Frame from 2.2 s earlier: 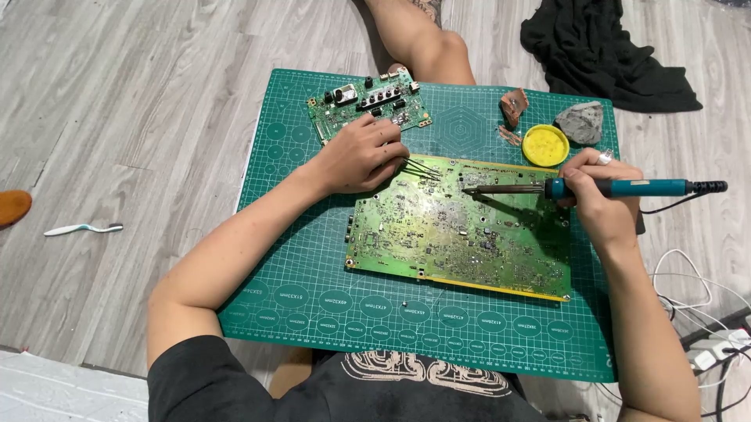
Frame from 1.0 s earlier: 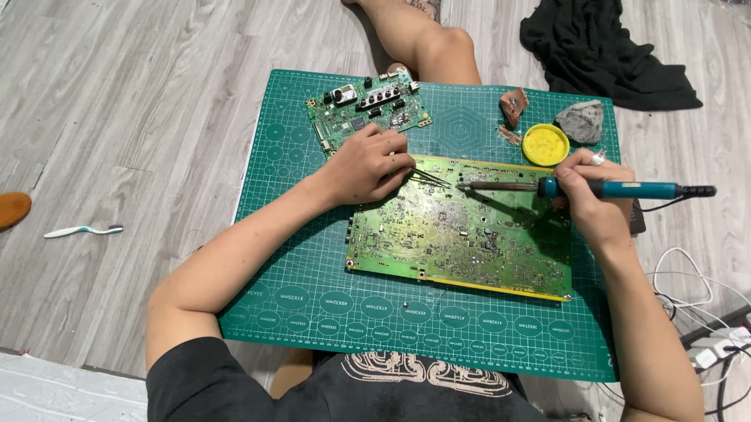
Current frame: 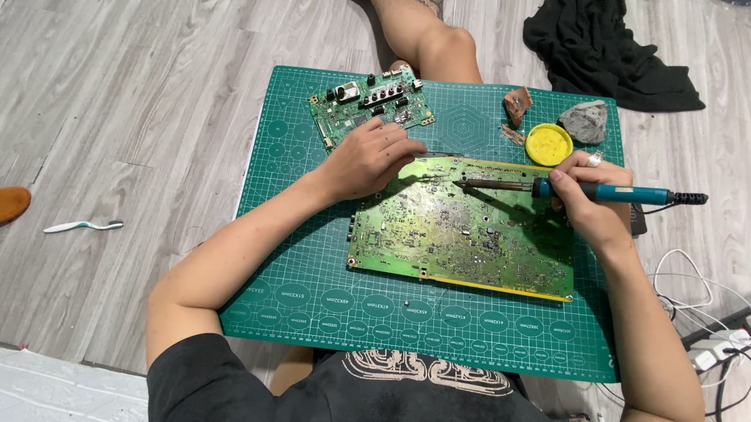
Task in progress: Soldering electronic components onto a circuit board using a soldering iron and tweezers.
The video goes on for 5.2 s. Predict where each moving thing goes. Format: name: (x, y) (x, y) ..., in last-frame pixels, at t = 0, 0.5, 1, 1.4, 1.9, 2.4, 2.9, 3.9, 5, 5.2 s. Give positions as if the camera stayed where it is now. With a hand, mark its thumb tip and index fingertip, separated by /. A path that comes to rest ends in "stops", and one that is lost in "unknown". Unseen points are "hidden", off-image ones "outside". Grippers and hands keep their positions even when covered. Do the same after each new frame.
metal tweezers: (425, 154) (425, 155) (370, 88) (305, 39) (315, 48) (312, 53) (312, 56) (369, 68) (396, 96) (401, 104)
left hand: (416, 155)/(421, 148) (418, 156)/(423, 148) (369, 95)/(377, 99) (301, 61)/(325, 65) (301, 59)/(337, 64) (310, 65)/(325, 65) (309, 69)/(322, 69) (369, 88)/(365, 78) (389, 114)/(386, 103) (393, 117)/(392, 108)

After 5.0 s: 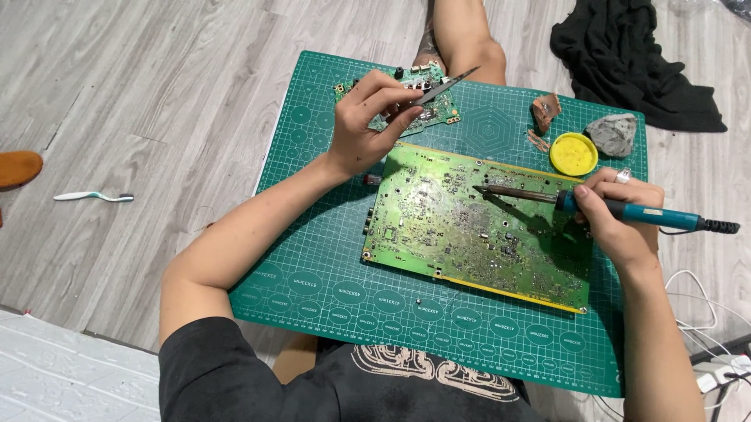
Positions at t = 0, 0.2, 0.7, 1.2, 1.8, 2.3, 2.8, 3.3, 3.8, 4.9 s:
metal tweezers: (432, 93) (435, 102) (428, 110) (374, 36) (379, 45) (381, 45) (414, 93) (442, 165) (450, 165) (445, 171)
left hand: (421, 110)/(421, 99) (425, 114)/(426, 104) (425, 112)/(428, 107) (370, 64)/(381, 53) (373, 66)/(390, 65) (381, 69)/(379, 59) (413, 99)/(421, 101) (440, 163)/(435, 160) (438, 165)/(454, 161) (434, 166)/(442, 163)

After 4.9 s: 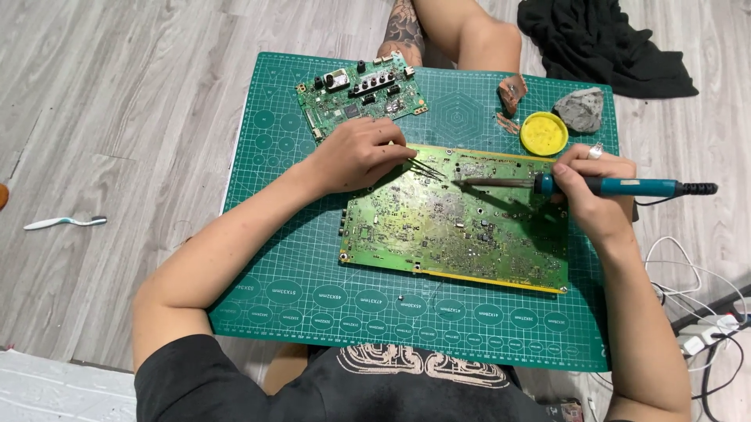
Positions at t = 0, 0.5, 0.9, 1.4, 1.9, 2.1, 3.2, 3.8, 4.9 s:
teal soldering iron: (587, 185) (586, 180) (585, 179) (597, 176) (601, 174) (600, 174) (597, 170) stops
right hand: (558, 167)/(552, 181) (558, 165)/(550, 177) (558, 164)/(550, 181) (575, 162)/(562, 177) (578, 163)/(565, 177) (578, 161)/(565, 178) (579, 159)/(564, 174) (578, 160)/(564, 176) (574, 155)/(562, 166)

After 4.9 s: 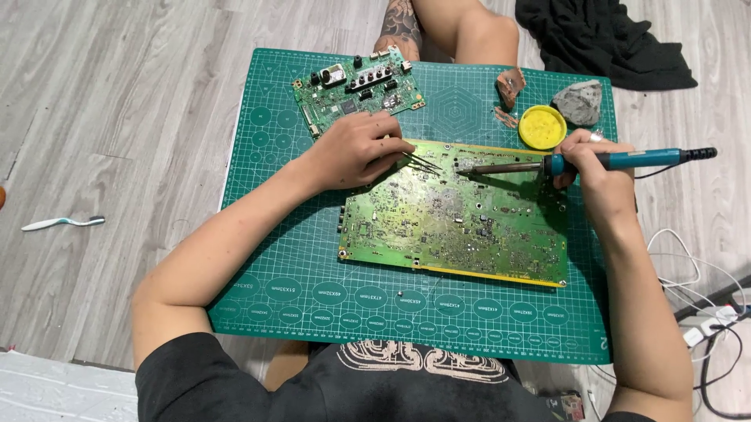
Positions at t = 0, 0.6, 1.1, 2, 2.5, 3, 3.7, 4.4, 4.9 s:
right hand: (570, 149)/(558, 160) (574, 150)/(559, 163) (573, 152)/(557, 166) (572, 152)/(556, 163) (569, 147)/(556, 159) (570, 144)/(556, 156) (581, 146)/(567, 162) (585, 152)/(570, 166) (567, 164)/(559, 175)

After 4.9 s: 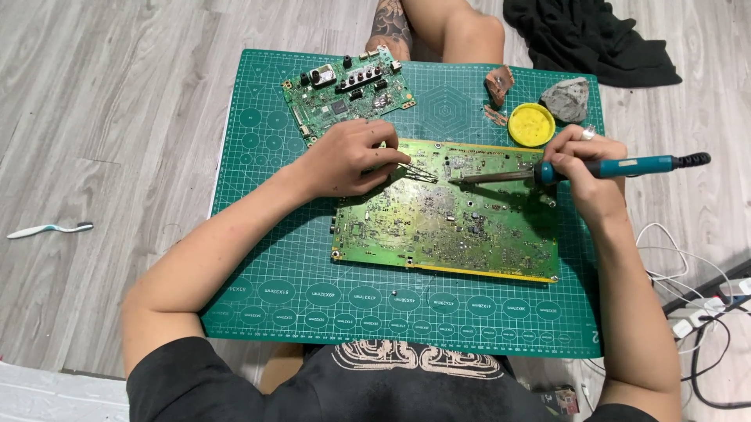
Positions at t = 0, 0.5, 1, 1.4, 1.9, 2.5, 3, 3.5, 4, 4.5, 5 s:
teal soldering iron: (584, 169) (572, 178) (574, 179) (573, 185) (578, 187) (570, 190) stops
left hand: (393, 164)/(402, 161) (391, 165)/(402, 161) (388, 169)/(402, 163) (388, 168)/(402, 164) (388, 167)/(402, 162) (389, 167)/(403, 164) (390, 166)/(393, 162) (403, 169)/(410, 159) (397, 164)/(415, 168) (396, 166)/(413, 172) (400, 166)/(411, 173)
right hand: (558, 160)/(551, 172) (540, 164)/(545, 182) (543, 164)/(545, 178) (541, 170)/(548, 187) (550, 172)/(550, 183) (538, 176)/(540, 186) stops

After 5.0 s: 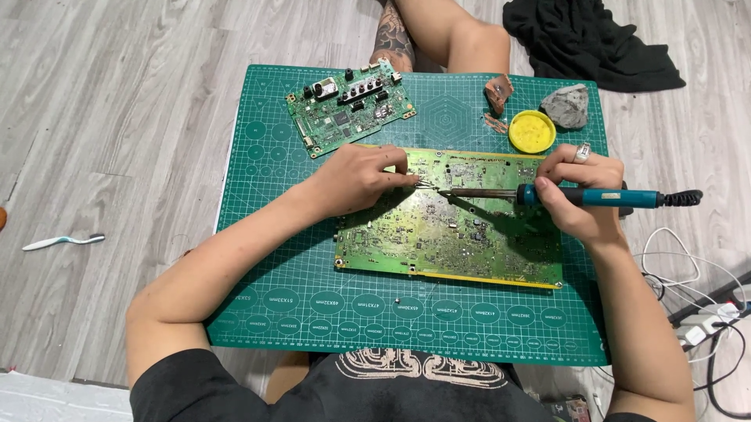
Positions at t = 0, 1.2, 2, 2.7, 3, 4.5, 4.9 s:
left hand: (401, 175)/(412, 182) (399, 184)/(406, 185) (409, 182)/(412, 178) (404, 182)/(412, 179) (405, 182)/(412, 179) (403, 190)/(413, 189) (404, 190)/(411, 191)

